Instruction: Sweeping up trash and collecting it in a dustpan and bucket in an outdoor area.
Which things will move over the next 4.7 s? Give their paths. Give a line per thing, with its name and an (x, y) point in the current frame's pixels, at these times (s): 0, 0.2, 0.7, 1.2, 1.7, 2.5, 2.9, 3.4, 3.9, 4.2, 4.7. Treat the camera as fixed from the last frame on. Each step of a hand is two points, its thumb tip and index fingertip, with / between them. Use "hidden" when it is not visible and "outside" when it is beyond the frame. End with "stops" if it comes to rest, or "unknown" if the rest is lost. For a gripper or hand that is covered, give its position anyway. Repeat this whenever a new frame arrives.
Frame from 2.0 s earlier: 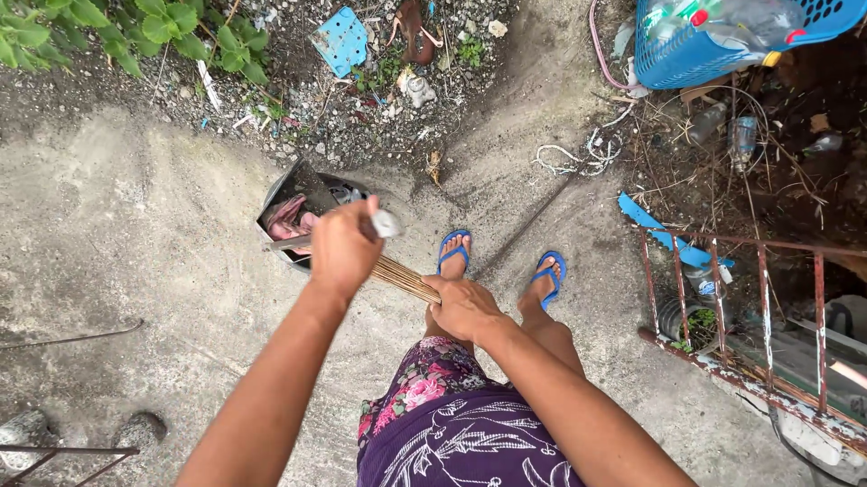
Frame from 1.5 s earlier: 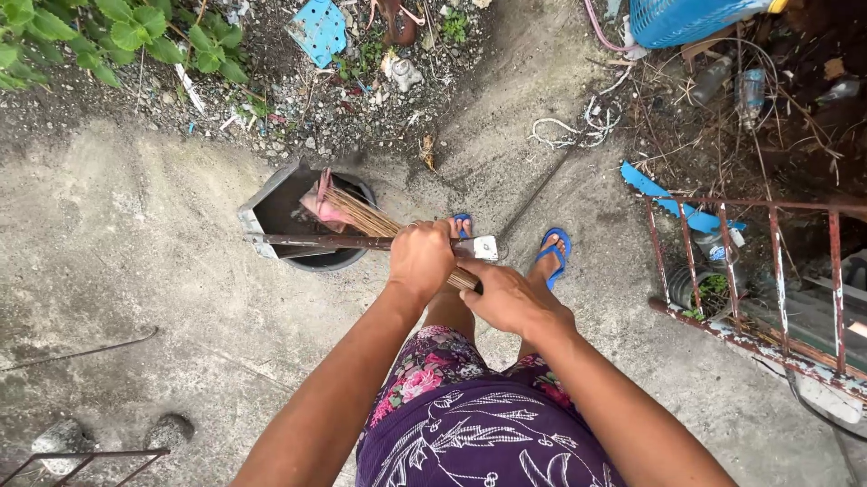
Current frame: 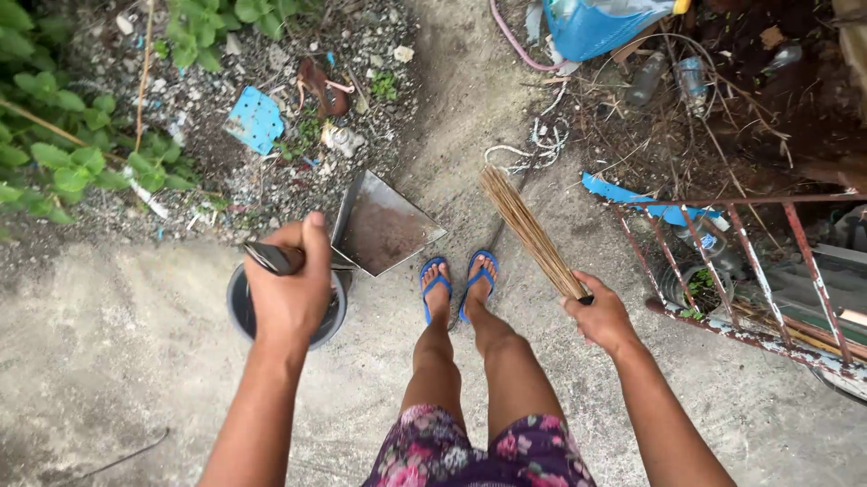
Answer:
stick broom: (535, 237) (550, 227) (508, 191) (540, 178) (561, 106) (498, 218) (533, 99) (505, 95) (478, 152) (521, 131) (455, 136)
long-handled metal dustpan: (379, 227) (418, 191) (432, 162) (445, 160) (470, 162) (452, 166) (418, 174) (429, 158) (434, 158) (426, 167) (380, 211)
left hand: (315, 215)/(319, 260) (398, 197)/(392, 224) (427, 185)/(422, 194) (442, 185)/(447, 182) (463, 195)/(468, 188) (438, 208)/(440, 205) (409, 206)/(409, 199) (417, 182)/(417, 181) (407, 195)/(407, 192) (379, 244)/(378, 235) (343, 311)/(342, 302)
right hand: (560, 298)/(575, 267) (569, 280)/(584, 255) (521, 239)/(533, 221) (554, 237)/(568, 214) (578, 185)/(589, 153) (548, 275)/(542, 243) (550, 151)/(560, 129) (548, 144)/(550, 118) (523, 187)/(516, 167) (562, 180)/(563, 154) (484, 191)/(482, 172)

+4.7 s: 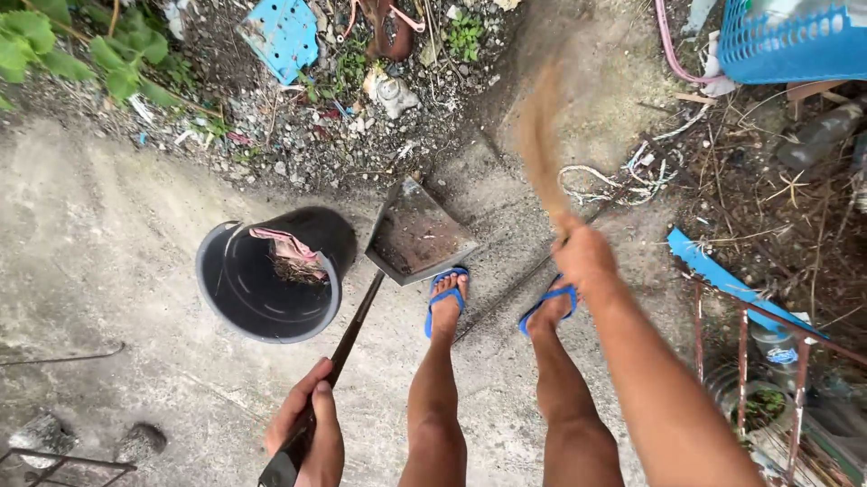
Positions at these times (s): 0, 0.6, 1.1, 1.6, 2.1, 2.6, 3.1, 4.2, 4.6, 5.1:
stick broom: (545, 156) (555, 248) (459, 286) (539, 302) (538, 308) (487, 324) (472, 308) (467, 256) (476, 197) (430, 277)
long-handled metal dustpan: (413, 237) (387, 257) (388, 263) (402, 278) (401, 260) (401, 260) (401, 260) (355, 273) (330, 266) (335, 263)
black plastic bucket: (275, 275) (275, 275) (275, 275) (275, 275) (275, 275) (275, 275) (231, 267) (205, 273) stops
left hand: (325, 385)/(327, 367) (289, 386)/(296, 375) (315, 388)/(316, 375) (312, 389)/(291, 365) (292, 333)/(305, 339) (297, 319)/(314, 314) (252, 313)/(263, 299) (277, 362)/(288, 358) (277, 346)/(281, 346) (294, 314)/(299, 313)
right hand: (557, 243)/(562, 215) (555, 349)/(587, 318) (487, 372)/(493, 335) (545, 381)/(564, 352) (499, 396)/(530, 380) (455, 400)/(482, 386) (442, 389)/(468, 371) (467, 339)/(491, 311) (469, 275)/(489, 250) (445, 374)/(466, 340)

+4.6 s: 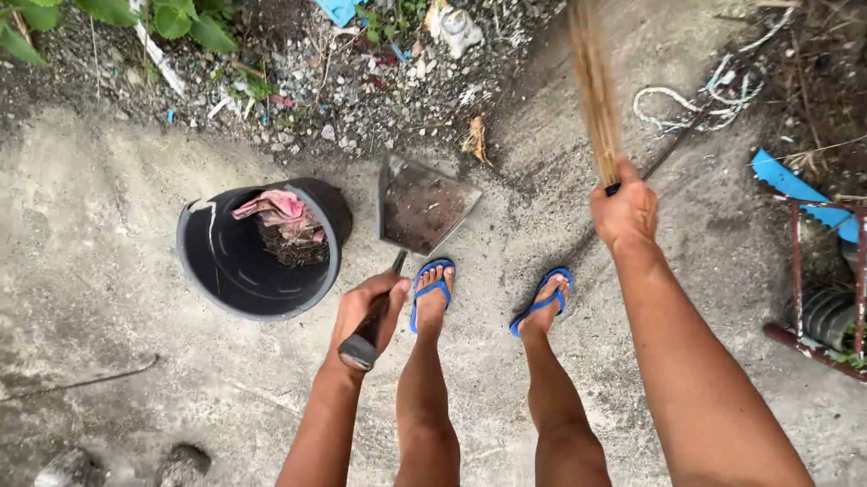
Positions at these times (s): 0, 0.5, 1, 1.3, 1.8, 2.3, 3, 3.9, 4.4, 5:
stick broom: (596, 97) (557, 193) (481, 233) (642, 188) (586, 247) (648, 239) (582, 240) (657, 151) (475, 243) (460, 269)
long-handled metal dustpan: (421, 207) (426, 203) (431, 203) (444, 208) (492, 219) (546, 199) (557, 200) (435, 210) (409, 202) (414, 209)
left hand: (401, 284)/(400, 288) (422, 241)/(420, 244) (413, 260)/(415, 253) (405, 291)/(413, 281) (476, 313)/(486, 295) (568, 277)/(571, 266) (593, 269)/(597, 262) (388, 295)/(392, 283) (396, 257)/(400, 252) (387, 271)/(394, 265)
right hand: (592, 191)/(610, 161) (593, 299)/(609, 258) (529, 311)/(525, 273) (646, 285)/(673, 252) (621, 353)/(632, 309) (653, 330)/(662, 299) (586, 336)/(599, 301) (632, 237)/(662, 209) (514, 340)/(520, 299) (497, 357)/(501, 319)

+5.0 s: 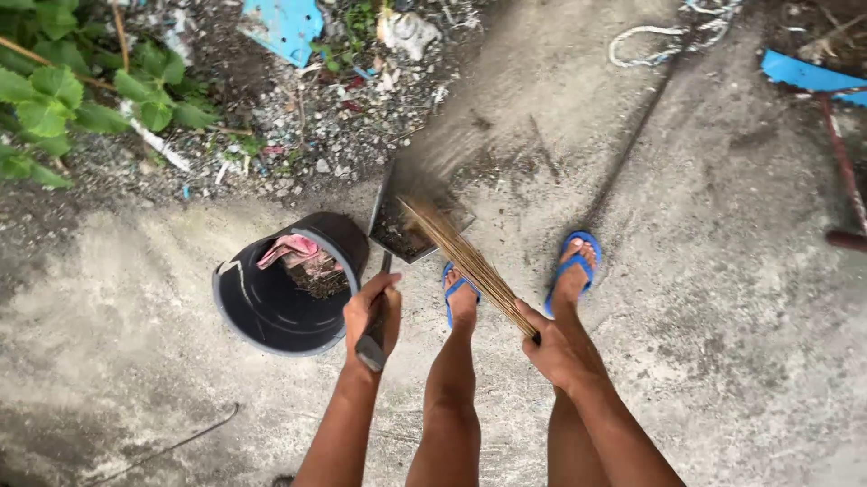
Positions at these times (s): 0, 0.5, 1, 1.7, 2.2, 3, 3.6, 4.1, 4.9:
stick broom: (469, 264) (584, 212) (610, 172) (582, 264) (484, 257) (478, 313) (581, 333) (668, 225) (621, 366)
long-handled metal dustpan: (409, 219) (467, 220) (487, 218) (475, 231) (426, 256) (415, 260) (429, 266) (515, 283) (551, 284)
left hand: (392, 288)/(399, 279) (442, 301)/(448, 292) (454, 290)/(461, 284) (427, 326)/(431, 315) (409, 335)/(414, 325) (411, 339)/(411, 331) (420, 340)/(422, 335) (492, 354)/(495, 346) (512, 351)/(518, 341)
right hand: (524, 339)/(520, 301) (587, 299)/(595, 302) (628, 268)/(648, 227) (636, 363)/(642, 318) (527, 337)/(517, 306) (517, 396)/(519, 353) (598, 420)/(619, 390) (682, 299)/(701, 294) (649, 440)/(648, 412)

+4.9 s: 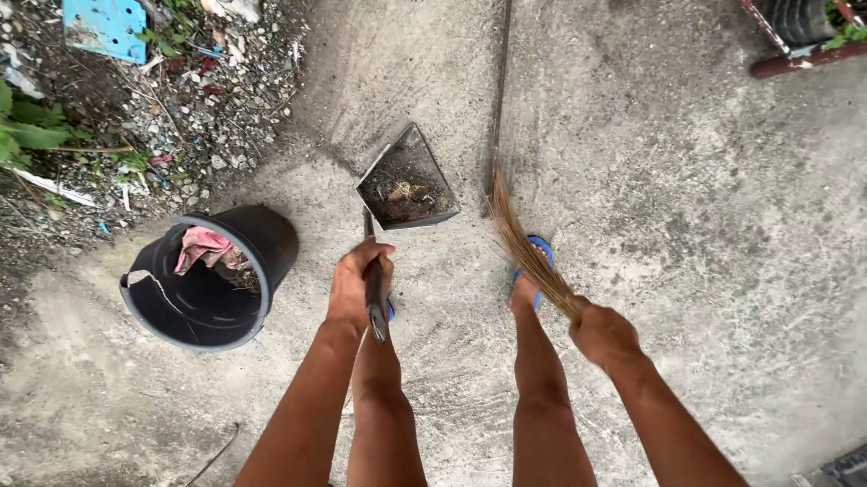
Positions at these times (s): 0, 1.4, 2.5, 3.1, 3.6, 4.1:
stick broom: (531, 257) (481, 306) (392, 295) (350, 218) (372, 142) (322, 272)
long-handled metal dustpan: (406, 184) (389, 277) (277, 244) (231, 228) (241, 218) (222, 220)
left hand: (387, 264)/(393, 254) (374, 365)/(368, 345) (239, 333)/(247, 328) (202, 318)/(211, 313) (204, 331)/(214, 327) (211, 333)/(219, 326)
right hand: (572, 322)/(571, 296) (486, 365)/(499, 347) (412, 368)/(425, 333) (381, 297)/(395, 284) (395, 234)/(416, 194) (370, 332)/(371, 292)

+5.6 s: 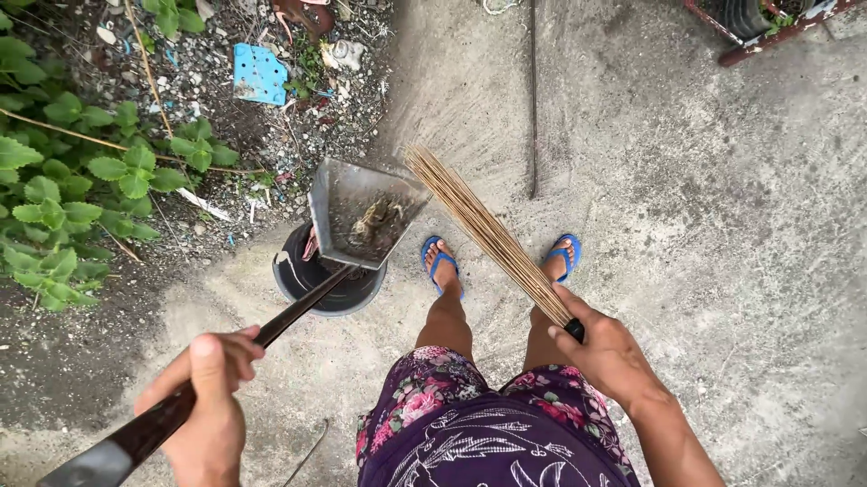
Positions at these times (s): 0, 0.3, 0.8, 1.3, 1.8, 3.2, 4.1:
stick broom: (490, 237) (443, 283) (402, 303) (394, 294) (366, 297) outside outside
long-handled metal dustpan: (363, 216) (316, 279) (286, 295) (289, 292) (272, 297) outside outside
left hand: (208, 332)/(247, 362) (191, 346)/(226, 377) (368, 208)/(366, 210) (376, 199)/(369, 196) (353, 196)/(347, 196) outside outside
right hand: (550, 332)/(557, 282) (512, 361)/(507, 310) (445, 348)/(440, 307) (439, 350)/(438, 302) (440, 345)/(431, 310) outside outside

